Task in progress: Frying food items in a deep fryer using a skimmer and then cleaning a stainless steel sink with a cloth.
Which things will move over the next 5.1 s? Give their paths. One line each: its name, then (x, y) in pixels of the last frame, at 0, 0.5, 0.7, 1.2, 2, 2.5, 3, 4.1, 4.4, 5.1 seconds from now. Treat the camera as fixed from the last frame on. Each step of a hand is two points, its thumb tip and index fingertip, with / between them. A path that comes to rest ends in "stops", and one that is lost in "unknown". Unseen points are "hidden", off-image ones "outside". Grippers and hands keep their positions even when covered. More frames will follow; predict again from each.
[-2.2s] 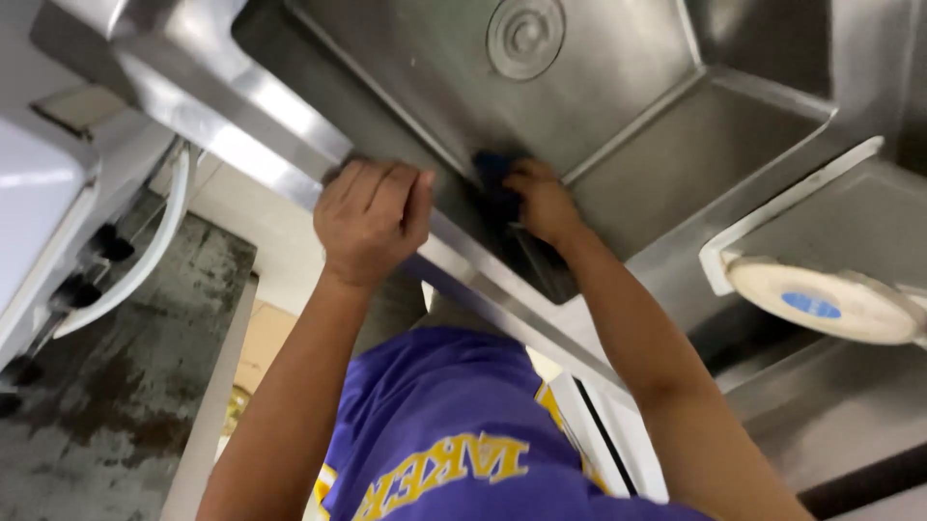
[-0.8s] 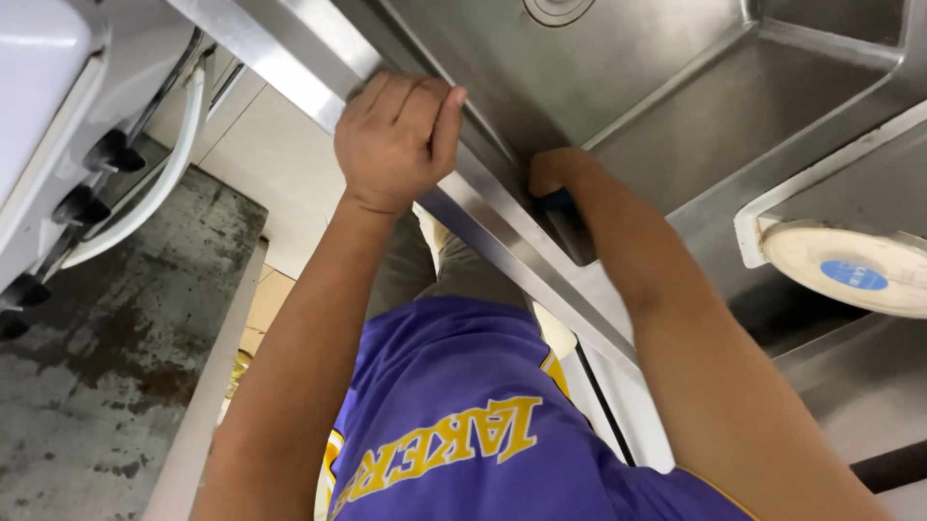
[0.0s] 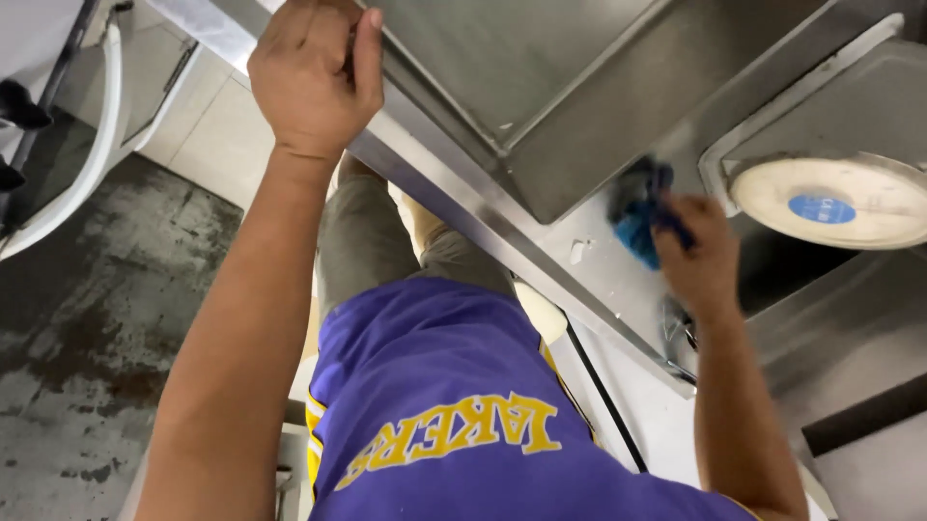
dark blue cleaning cloth: (642, 214) (510, 131) (514, 164) (627, 265) (704, 262) (655, 304) (620, 284) (588, 358) (663, 340) (589, 279)
small white scraps: (579, 252) (579, 252) (579, 252) (579, 252) (579, 252) (579, 252) (568, 279) (498, 290) (489, 283) (338, 331)
left hand: (365, 11)/(357, 44) (368, 23)/(358, 46) (379, 20)/(368, 40) (399, 30)/(388, 47) (498, 306)/(494, 289) (511, 321)/(505, 302) (522, 287)/(532, 284) (541, 301)/(538, 300) (524, 297)/(525, 294) (328, 340)/(344, 331)
right hand: (662, 230)/(665, 200) (511, 163)/(500, 153) (506, 148)/(499, 149) (649, 274)/(631, 251) (698, 253)/(725, 243) (654, 323)/(637, 304) (603, 297)/(608, 283) (584, 356)/(600, 340) (642, 326)/(680, 337) (592, 273)/(626, 267)

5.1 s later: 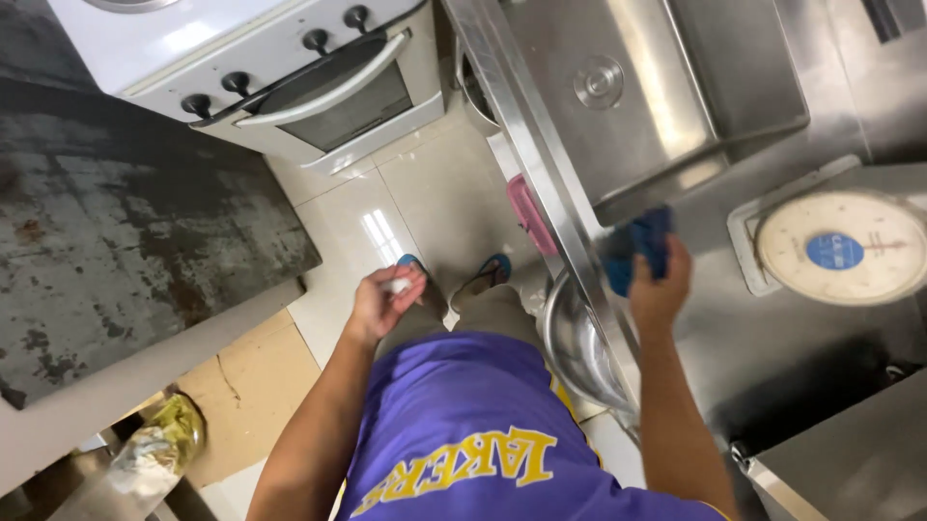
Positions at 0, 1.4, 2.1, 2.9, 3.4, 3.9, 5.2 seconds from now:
dark blue cleaning cloth: (637, 249) (647, 216) (647, 216) (647, 216) hidden hidden hidden
small white scraps: (395, 287) (451, 143) (449, 161) (388, 220) hidden hidden hidden
left hand: (398, 263)/(410, 267) (439, 147)/(450, 159) (437, 164)/(450, 173) (399, 199)/(416, 202) (260, 418)/(291, 417) outside outside
right hand: (639, 258)/(670, 237) (614, 108)/(612, 104) (615, 111)/(617, 114) (416, 222)/(398, 226) (287, 399)/(295, 410) outside outside

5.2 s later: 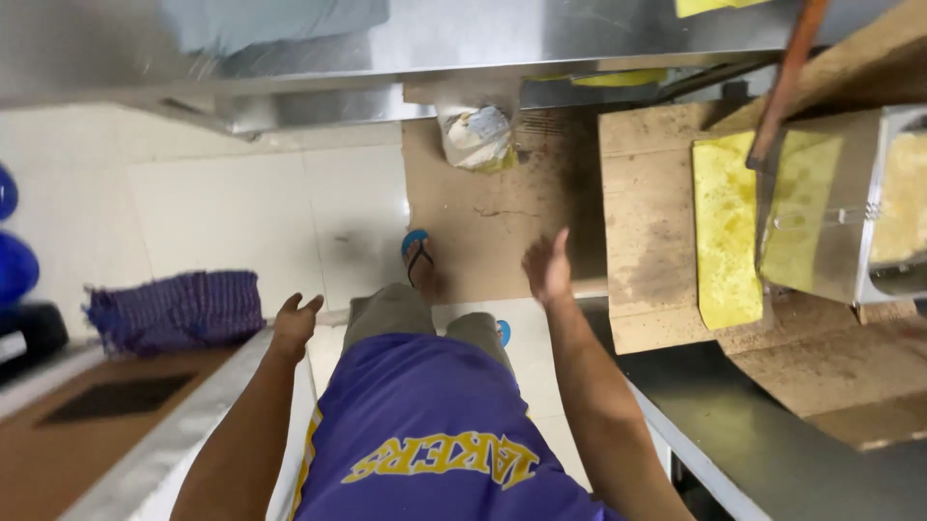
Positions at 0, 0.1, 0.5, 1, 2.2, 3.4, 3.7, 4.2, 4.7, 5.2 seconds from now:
left hand: (322, 296)/(298, 299) (339, 263)/(314, 266) (445, 244)/(404, 249) (438, 319)/(432, 318) (471, 64)/(473, 3) (460, 59)/(435, 44) (455, 58)/(442, 55) (442, 60)/(430, 54) stops
right hand: (563, 228)/(544, 230) (554, 298)/(550, 294) (554, 395)/(556, 402) (577, 437)/(577, 433) (518, 417)/(524, 412) (818, 225)/(804, 218) (830, 207)/(824, 205) (825, 201)/(809, 204) (827, 206)/(807, 212) (835, 212)/(821, 213)

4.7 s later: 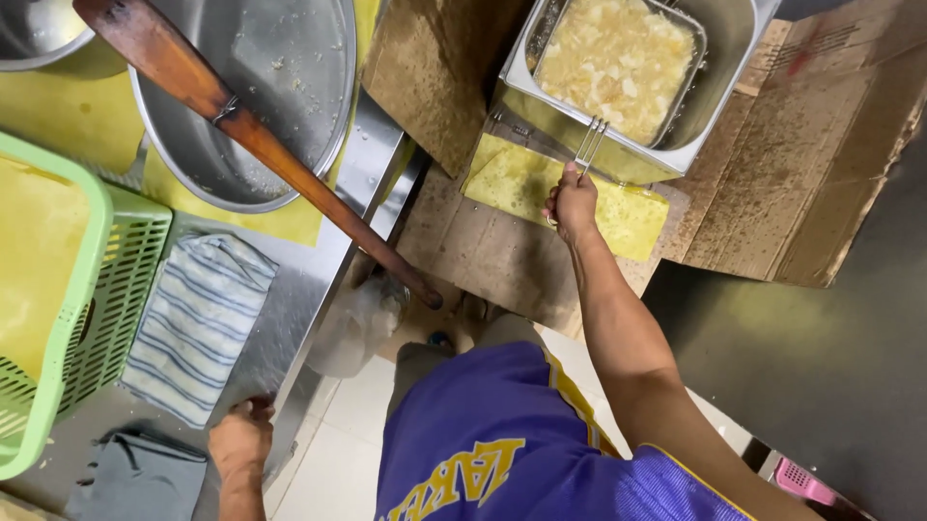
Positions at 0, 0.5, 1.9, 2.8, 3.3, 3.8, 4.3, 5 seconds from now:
left hand: (267, 412)/(260, 411) (268, 412)/(259, 406) (266, 411)/(268, 413) (182, 455)/(146, 450) (143, 467)/(110, 457) (147, 458)/(118, 449) (149, 468)/(121, 462) (183, 454)/(142, 435)
right hand: (571, 164)/(566, 183) (578, 170)/(575, 172) (541, 263)/(526, 281) (484, 388)/(496, 391) (462, 385)/(477, 381) (500, 405)/(511, 405) (509, 371)/(520, 368) (513, 371)/(519, 375)

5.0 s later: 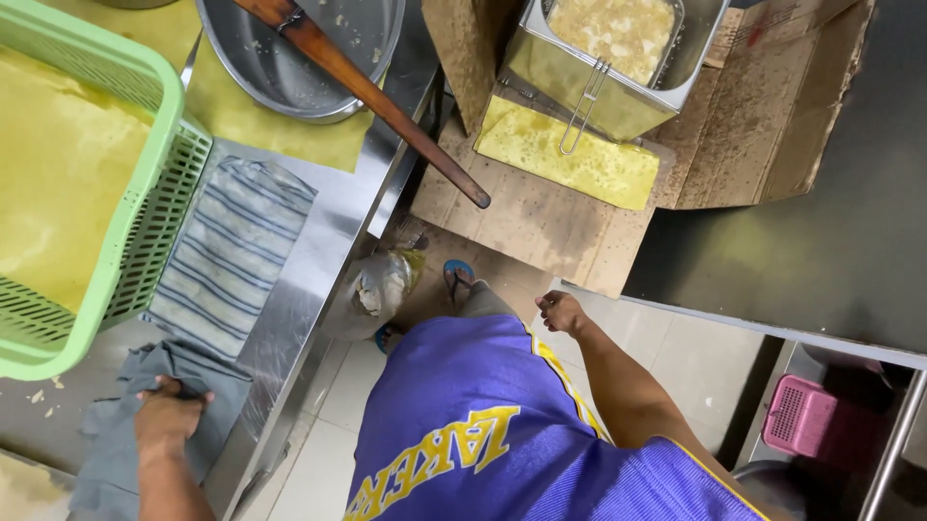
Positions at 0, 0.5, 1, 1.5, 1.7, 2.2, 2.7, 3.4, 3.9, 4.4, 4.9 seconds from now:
skimmer with long wooden handle: (311, 41) (311, 41) (311, 41) (311, 41) (311, 41) (311, 41) (311, 41) (311, 41) (353, 81) (426, 131) (728, 185)
left hand: (209, 392)/(162, 376) (207, 391)/(161, 375) (215, 400)/(199, 388) (337, 407)/(323, 402) (376, 429)/(366, 431) (387, 412)/(385, 413) (380, 395)/(373, 397) (404, 284)/(384, 262) unknown
right hand: (537, 297)/(540, 305) (538, 292)/(541, 301) (559, 263)/(553, 264) (594, 99)/(576, 107) (602, 87)/(582, 105) (600, 95)/(582, 112) (597, 91)/(588, 109) (553, 133)/(561, 157) (415, 177)/(431, 114) (469, 243)/(478, 254) (730, 337)/(733, 350)

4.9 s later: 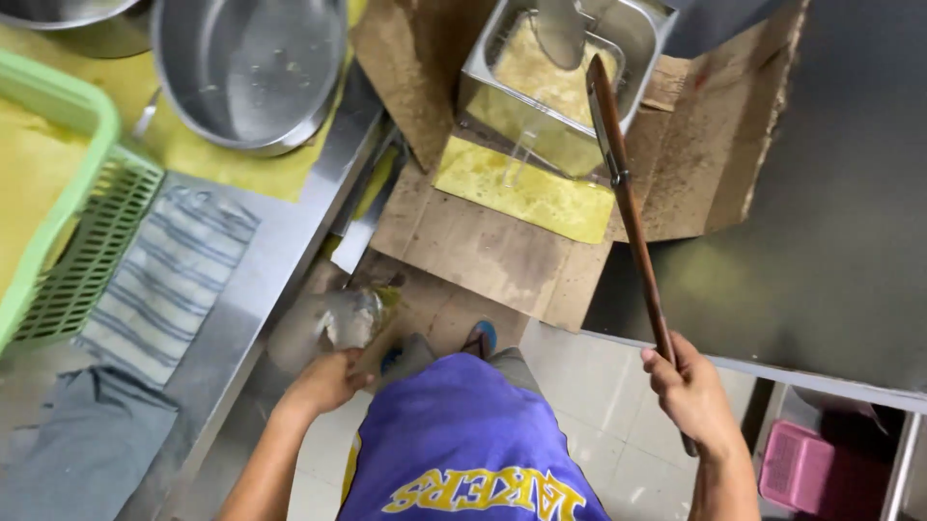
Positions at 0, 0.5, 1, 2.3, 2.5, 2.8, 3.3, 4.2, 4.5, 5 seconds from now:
skimmer with long wooden handle: (623, 195) (631, 152) (612, 136) (633, 111) (637, 131) (629, 113) (651, 146) (634, 133) (644, 131) (669, 154)
left hand: (372, 377)/(363, 359) (468, 271)/(462, 250) (468, 208)/(468, 195) (483, 209)/(509, 185) (480, 212)/(509, 184) stops
right hand: (648, 352)/(653, 366) (676, 290)/(688, 258) (652, 300)/(673, 270) (690, 275)/(701, 232) (704, 293)/(712, 248) (671, 262)/(684, 224) (709, 326)/(725, 276) (665, 288)/(681, 251) (678, 303)/(696, 265) (739, 363)/(755, 316)

